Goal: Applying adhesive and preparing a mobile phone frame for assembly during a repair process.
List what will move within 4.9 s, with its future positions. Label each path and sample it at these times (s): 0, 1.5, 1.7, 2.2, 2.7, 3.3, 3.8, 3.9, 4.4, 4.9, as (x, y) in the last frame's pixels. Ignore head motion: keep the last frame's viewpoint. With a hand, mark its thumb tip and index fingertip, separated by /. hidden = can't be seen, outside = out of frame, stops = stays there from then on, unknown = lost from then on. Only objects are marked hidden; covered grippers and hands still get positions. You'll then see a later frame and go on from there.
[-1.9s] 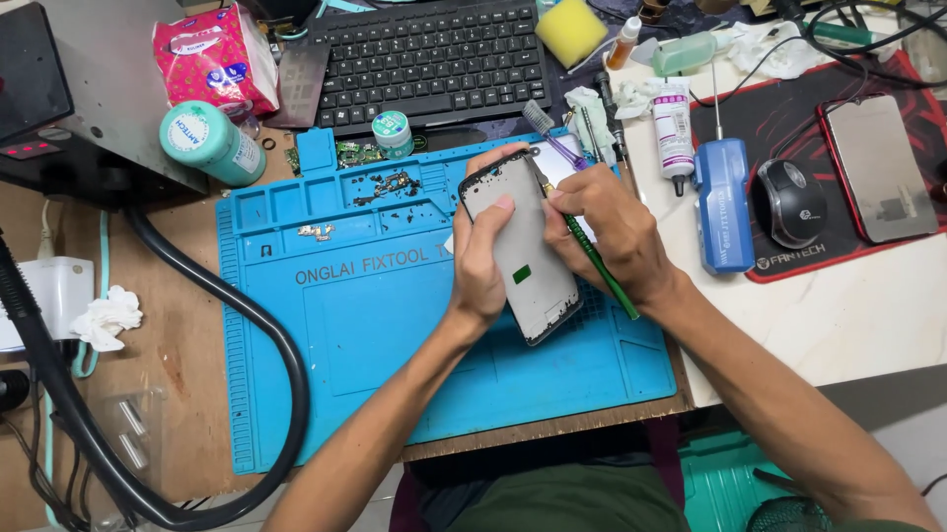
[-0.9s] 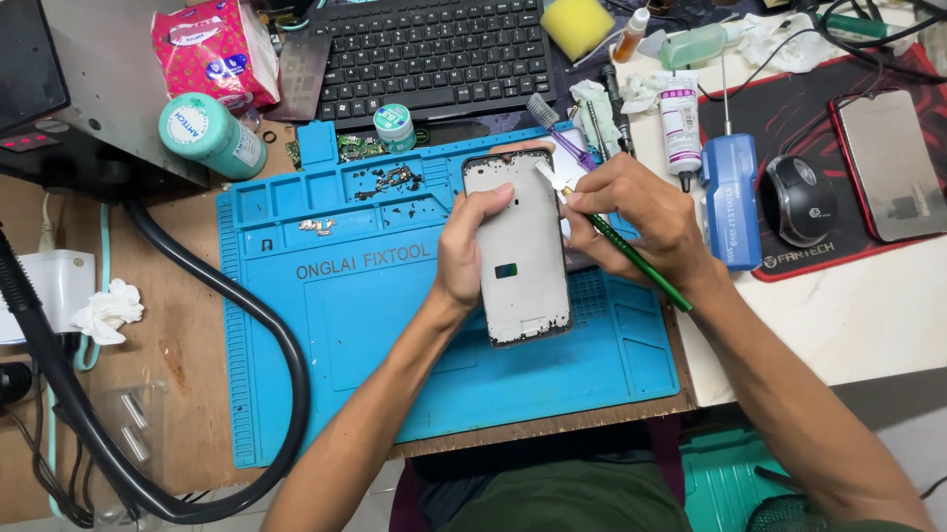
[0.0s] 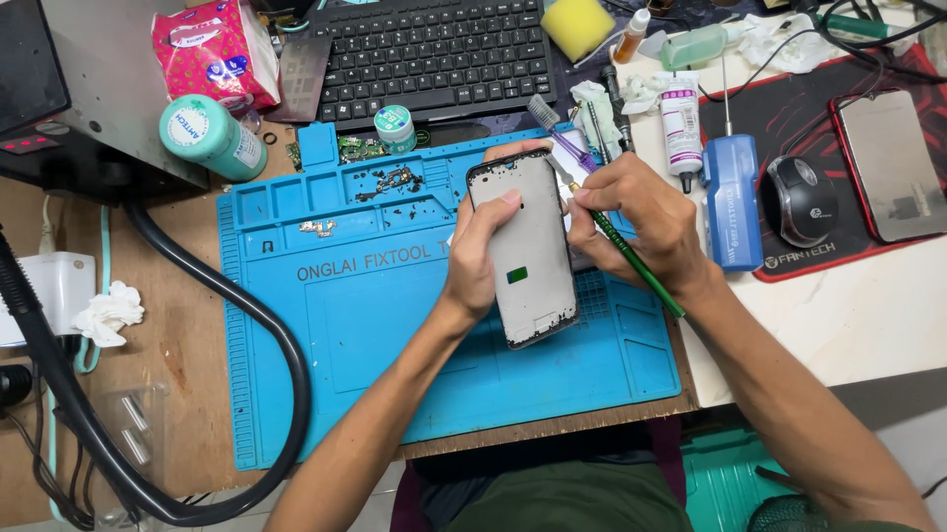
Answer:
gray phone frame with black edges: (524, 248) (513, 250) (521, 253) (526, 246) (524, 247) (525, 249) (504, 249) stops
green-handled craft knife: (621, 245) (623, 245) (624, 235) (625, 243) (621, 246) (615, 242) (642, 228) (654, 222) (671, 223) (650, 234)
left hand: (526, 184)/(557, 147) (532, 169)/(544, 180) (538, 182)/(551, 194) (524, 190)/(554, 145) (523, 199)/(551, 150) (528, 200)/(549, 152) (511, 190)/(534, 185) (518, 186)/(541, 186) (519, 185)/(547, 190) (528, 186)/(556, 186)
right hand: (573, 197)/(578, 203) (571, 193)/(575, 205) (568, 196)/(574, 202) (576, 191)/(582, 192) (572, 193)/(578, 195) (570, 191)/(576, 200) (578, 193)/(584, 196) (583, 189)/(586, 192) (598, 189)/(606, 182) (582, 192)/(590, 192)

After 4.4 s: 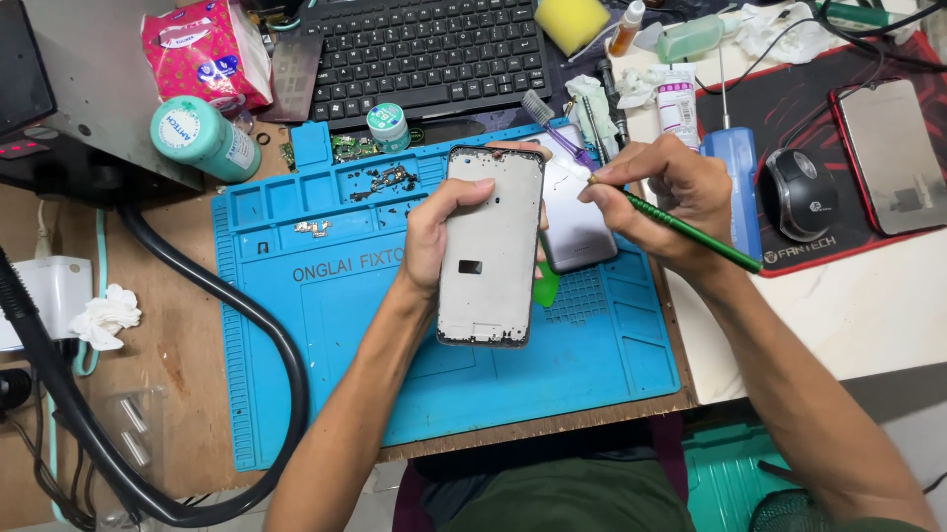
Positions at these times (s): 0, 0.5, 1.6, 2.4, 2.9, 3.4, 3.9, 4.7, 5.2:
green-handled craft knife: (666, 220) (644, 231) (650, 221) (659, 228) (659, 230) (654, 229) (648, 229) (654, 228) (662, 233)
left hand: (509, 184)/(539, 188) (518, 185)/(547, 184) (528, 203)/(552, 197) (497, 191)/(544, 192) (494, 204)/(550, 171) (499, 208)/(559, 168) (500, 201)/(560, 162) (505, 215)/(553, 208) (512, 201)/(538, 204)
right hand: (592, 186)/(600, 179) (576, 189)/(584, 189) (572, 189)/(577, 187) (587, 197)/(598, 192) (588, 194)/(599, 190) (584, 194)/(594, 190) (581, 193)/(592, 196) (574, 201)/(596, 208) (585, 201)/(599, 206)

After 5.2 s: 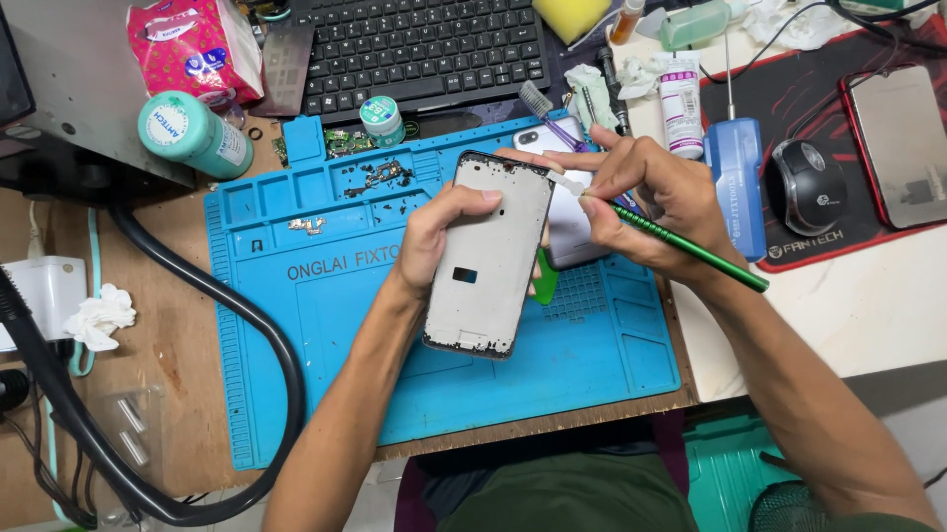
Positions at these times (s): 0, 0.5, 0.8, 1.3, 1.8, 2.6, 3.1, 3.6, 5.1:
gray phone frame with black edges: (487, 254) (492, 257) (497, 261) (496, 247) (496, 247) (484, 254) (455, 219) (451, 212) (461, 214)
green-handled craft knife: (661, 233) (651, 224) (650, 221) (651, 237) (641, 236) (661, 216) (539, 247) (508, 280) (508, 280)
left hand: (507, 199)/(533, 202) (512, 205)/(539, 208) (510, 210)/(551, 228) (501, 190)/(541, 209) (500, 191)/(539, 211) (492, 192)/(546, 208) (455, 180)/(470, 122) (457, 164)/(476, 145) (392, 139)/(491, 123)
right hand: (582, 198)/(597, 203) (567, 201)/(581, 196) (568, 206)/(585, 196) (582, 196)/(604, 197) (573, 192)/(591, 199) (592, 185)/(614, 178) (519, 209)/(516, 201) (580, 157)/(568, 121) (566, 161)/(556, 153)

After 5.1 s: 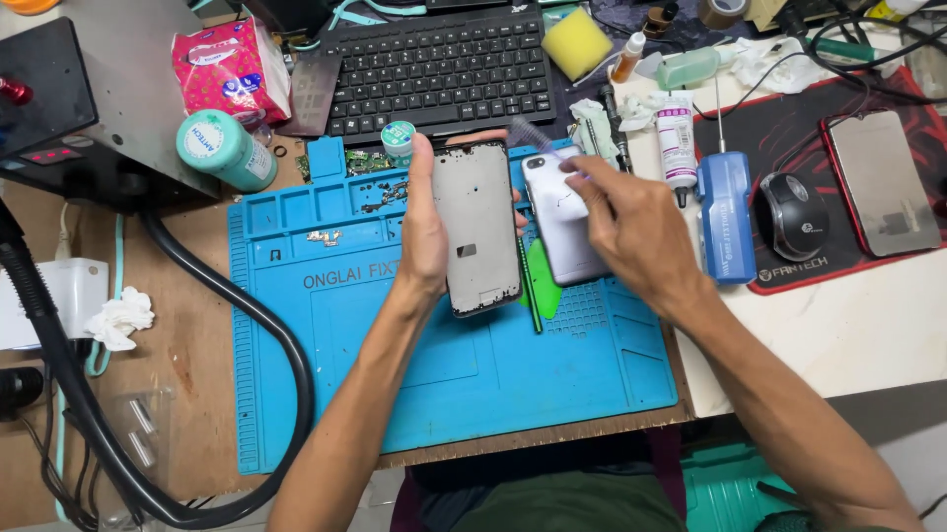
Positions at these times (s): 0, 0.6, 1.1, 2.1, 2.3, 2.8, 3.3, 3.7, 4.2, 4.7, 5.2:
gray phone frame with black edges: (476, 228) (483, 244) (481, 234) (485, 235) (466, 220) (363, 177) (388, 173) (374, 138) (393, 135) (395, 136) (483, 169)
purple toothbrush: (561, 160) (592, 153) (565, 178) (540, 181) (529, 194) (540, 195) (531, 199) (532, 191) (566, 155) (548, 181) (575, 145)
left hand: (418, 157)/(506, 148) (432, 144)/(531, 145) (408, 141)/(521, 135) (419, 152)/(510, 132) (382, 146)/(462, 112) (236, 156)/(295, 81) (373, 143)/(362, 117) (355, 121)/(389, 96) (419, 143)/(406, 96) (428, 145)/(420, 103) (526, 181)/(513, 149)
right hand: (573, 183)/(564, 176) (593, 160)/(568, 151) (577, 186)/(567, 173) (551, 185)/(546, 180) (537, 202)/(533, 197) (551, 206)/(549, 196) (547, 210)/(536, 193) (551, 204)/(538, 183) (581, 173)/(573, 154) (568, 195)/(557, 179) (593, 157)/(587, 144)

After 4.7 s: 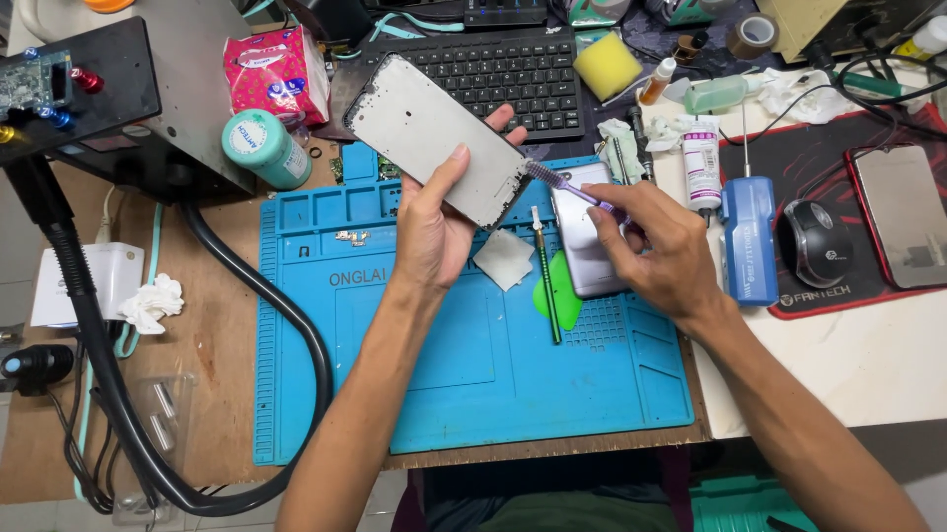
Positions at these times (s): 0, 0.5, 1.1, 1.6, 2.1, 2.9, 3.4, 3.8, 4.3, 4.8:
gray phone frame with black edges: (436, 142) (517, 179) (507, 181) (522, 199) (440, 162) (415, 166) (455, 168) (553, 228) (543, 208) (530, 203)
purple toothbrush: (580, 194) (609, 160) (608, 168) (585, 181) (549, 217) (524, 247) (520, 255) (596, 176) (636, 147) (638, 145)
left hand: (468, 153)/(462, 112) (559, 193)/(546, 161) (530, 196)/(515, 174) (540, 218)/(547, 193) (459, 173)/(451, 151) (460, 164)/(431, 142) (407, 149)/(483, 144) (500, 183)/(584, 200) (460, 170)/(578, 202) (448, 159)/(563, 196)
right hand: (596, 209)/(587, 193) (624, 174)/(618, 160) (621, 187)/(614, 164) (589, 195)/(575, 175) (562, 232)/(542, 217) (545, 260)/(521, 249) (549, 263)/(527, 255) (617, 201)/(602, 179) (644, 168)/(638, 136) (647, 172)/(647, 135)

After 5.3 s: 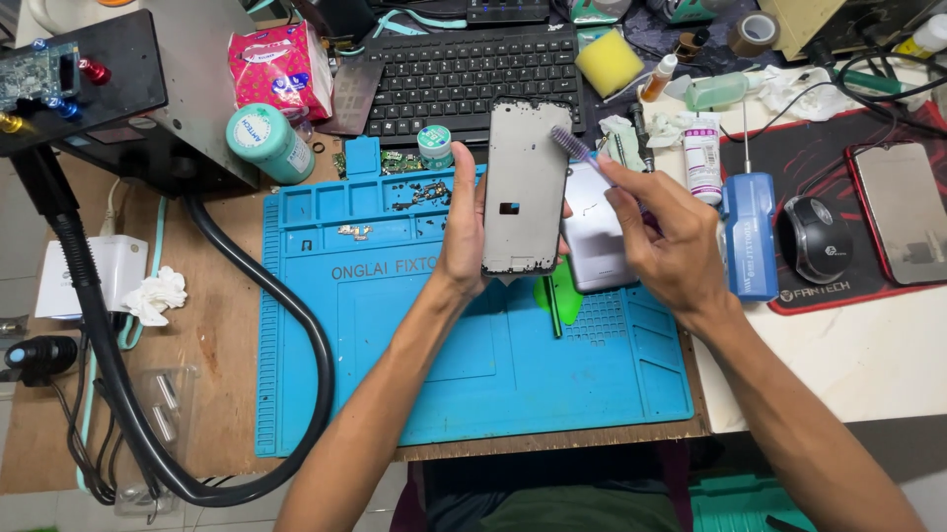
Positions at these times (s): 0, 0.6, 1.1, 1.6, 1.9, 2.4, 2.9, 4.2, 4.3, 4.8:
gray phone frame with black edges: (527, 188) (500, 176) (491, 175) (500, 173) (507, 176) (495, 177) (494, 179) (510, 186) (488, 171) (450, 151)
purple toothbrush: (601, 168) (605, 165) (597, 170) (594, 179) (595, 181) (586, 189) (585, 190) (640, 182) stops
left hand: (456, 156)/(557, 176) (525, 159)/(521, 151) (524, 154)/(514, 156) (517, 166)/(507, 158) (521, 177)/(515, 160) (523, 160)/(516, 156) (522, 168)/(518, 160) (504, 212)/(508, 189) (484, 196)/(482, 173) (450, 180)/(446, 157)
right hand: (610, 190)/(597, 166) (618, 186)/(603, 155) (615, 191)/(604, 168) (614, 195)/(601, 174) (612, 199)/(600, 178) (603, 203)/(591, 183) (594, 203)/(588, 184) (623, 183)/(651, 144) (563, 217)/(610, 155) (540, 246)/(551, 194)

